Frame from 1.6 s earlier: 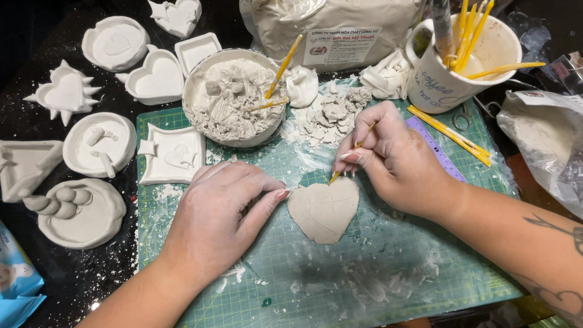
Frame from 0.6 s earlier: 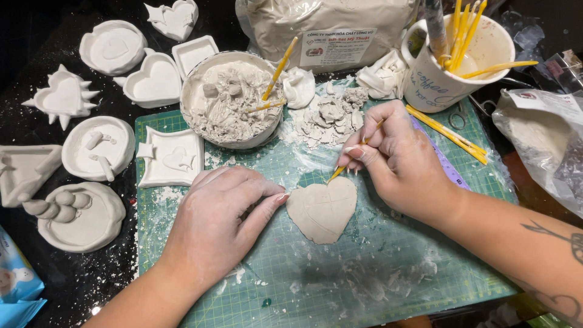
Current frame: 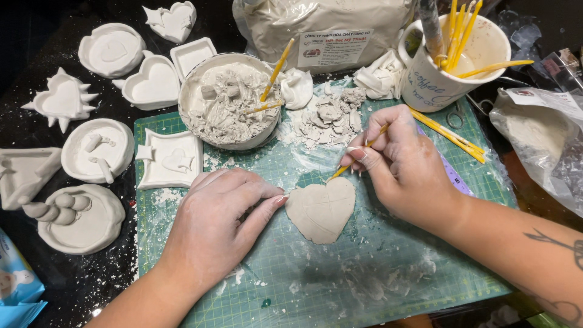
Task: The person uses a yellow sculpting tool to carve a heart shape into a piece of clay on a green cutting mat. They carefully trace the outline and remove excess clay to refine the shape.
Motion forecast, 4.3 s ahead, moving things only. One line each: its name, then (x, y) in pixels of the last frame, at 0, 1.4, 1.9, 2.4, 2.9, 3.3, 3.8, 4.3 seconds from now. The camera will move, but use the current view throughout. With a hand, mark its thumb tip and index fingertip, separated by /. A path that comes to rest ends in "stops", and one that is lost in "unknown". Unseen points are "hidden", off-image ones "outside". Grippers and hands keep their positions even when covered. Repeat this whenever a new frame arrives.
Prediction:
yellow sculpting tool: (359, 153) (361, 171) (370, 140) (364, 151) (367, 149) (364, 154) (365, 158) (370, 159)
left hand: (282, 201)/(279, 200) (315, 219)/(323, 205) (254, 235)/(240, 232) (264, 225)/(258, 216) (265, 204)/(263, 202) (267, 206)/(267, 204) stops
right hand: (357, 149)/(372, 142) (356, 170)/(378, 152) (371, 142)/(378, 132) (364, 154)/(371, 150) (368, 151)/(379, 145) (365, 156)/(374, 152) (370, 157)/(375, 158) (377, 157)/(379, 162)

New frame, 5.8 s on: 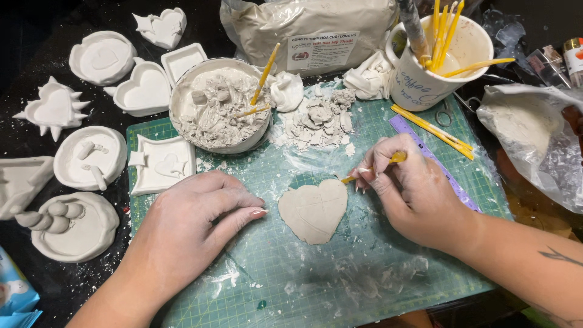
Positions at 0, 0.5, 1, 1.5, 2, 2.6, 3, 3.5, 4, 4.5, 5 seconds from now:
yellow sculpting tool: (373, 168) (369, 159) (359, 163) (364, 168) (367, 173) (370, 178) (370, 181) (382, 182) (395, 132) (356, 148) (378, 129)
left hand: (260, 212)/(260, 206) (260, 213)/(262, 206) (261, 214)/(261, 210) (260, 214)/(262, 208) (261, 213)/(261, 207) (260, 214)/(262, 208) (259, 216)/(263, 209) (259, 217)/(263, 209) (279, 206)/(283, 198) (318, 185)/(316, 175) (331, 186)/(315, 180)
right hand: (375, 172)/(381, 171) (367, 163)/(378, 159) (364, 162)/(364, 166) (365, 170)/(370, 170) (368, 175)/(371, 178) (370, 181)/(374, 186) (370, 185)/(373, 190) (378, 186)/(386, 181) (394, 135)/(403, 122) (352, 151)/(365, 136) (377, 130)/(391, 116)

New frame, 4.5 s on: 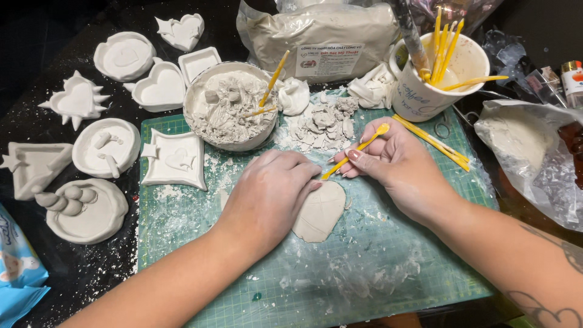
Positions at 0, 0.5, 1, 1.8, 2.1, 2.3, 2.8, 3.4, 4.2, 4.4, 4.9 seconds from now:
yellow sculpting tool: (356, 152) (378, 136) (374, 174) (331, 210) (307, 219) (346, 155) (337, 159) (328, 163) (294, 156) (288, 162) (283, 168)
left hand: (319, 184)/(317, 176) (330, 188)/(316, 181) (258, 219)/(229, 222) (289, 216)/(299, 178) (280, 211)/(289, 193) (258, 218)/(268, 208) (263, 199)/(266, 199) (274, 203)/(285, 185) (260, 209)/(284, 190) (258, 210)/(283, 193) (250, 213)/(284, 189)
right hand: (353, 155)/(365, 142) (376, 137)/(390, 124) (368, 184)/(358, 186) (322, 197)/(321, 196) (282, 202)/(276, 195) (324, 162)/(311, 153) (329, 163)/(325, 157) (319, 163)/(315, 165) (289, 150)/(281, 129) (284, 158)/(270, 138) (280, 167)/(259, 142)

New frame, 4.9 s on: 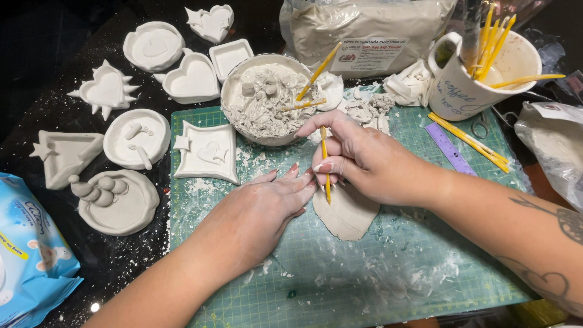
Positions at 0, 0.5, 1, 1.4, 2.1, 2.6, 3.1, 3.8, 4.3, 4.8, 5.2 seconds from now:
yellow sculpting tool: (325, 164) (322, 169) (322, 174) (326, 170) (326, 169) (328, 166) (330, 163) (333, 161) (336, 157) (367, 124) (347, 138)
right hand: (322, 164)/(301, 137) (316, 167)/(306, 150) (317, 177)/(311, 161) (320, 176)/(319, 155) (320, 168)/(320, 148) (322, 165)/(322, 144) (328, 162)/(327, 140) (330, 160)/(331, 136) (333, 158)/(337, 132) (357, 124)/(377, 98) (336, 141)/(353, 118)

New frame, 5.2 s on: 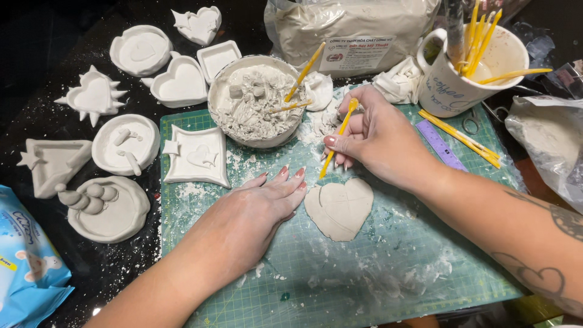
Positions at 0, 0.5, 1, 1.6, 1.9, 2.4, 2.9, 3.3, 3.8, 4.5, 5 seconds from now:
yellow sculpting tool: (338, 138) (326, 149) (322, 157) (366, 147) (384, 152) (352, 206) (343, 223) (339, 227) (339, 229) (338, 229) (334, 226)
small clay scrap: (312, 200) (312, 200) (312, 200) (316, 207) (298, 232) hidden hidden hidden hidden hidden hidden
left hand: (270, 218)/(310, 192) (296, 210)/(310, 188) (317, 209)/(310, 200) (316, 214)/(305, 206) (299, 243)/(291, 243) (275, 230)/(260, 224) (305, 228)/(295, 206) (307, 229)/(297, 209) stops
right hand: (327, 141)/(344, 117) (311, 159)/(323, 134) (305, 173)/(318, 146) (348, 157)/(371, 134) (372, 163)/(394, 137) (337, 214)/(357, 212) (332, 232)/(355, 233) (326, 235)/(335, 231) (331, 239)/(327, 234) (332, 242)/(335, 240) (329, 241)/(351, 243)

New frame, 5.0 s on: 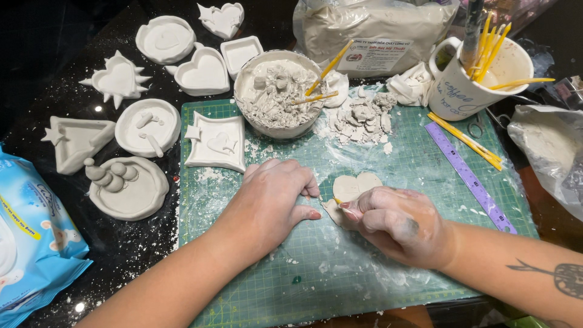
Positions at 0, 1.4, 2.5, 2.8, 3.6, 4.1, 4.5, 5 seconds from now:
yellow sculpting tool: (351, 210) (361, 218) (373, 223) (376, 225) (409, 238) (386, 257) (373, 254) (453, 193)
left hand: (321, 219)/(313, 196) (322, 218)/(313, 195) (322, 218)/(313, 195) (322, 219)/(313, 196) (328, 223)/(322, 199) (327, 219)/(322, 198) (336, 242)/(330, 197) (278, 195)/(295, 176)
right hand: (346, 224)/(367, 225) (377, 230)/(384, 236) (384, 227)/(403, 239) (385, 229)/(407, 239) (385, 241)/(408, 243) (377, 271)/(381, 258) (357, 259)/(374, 267) (439, 207)/(456, 198)

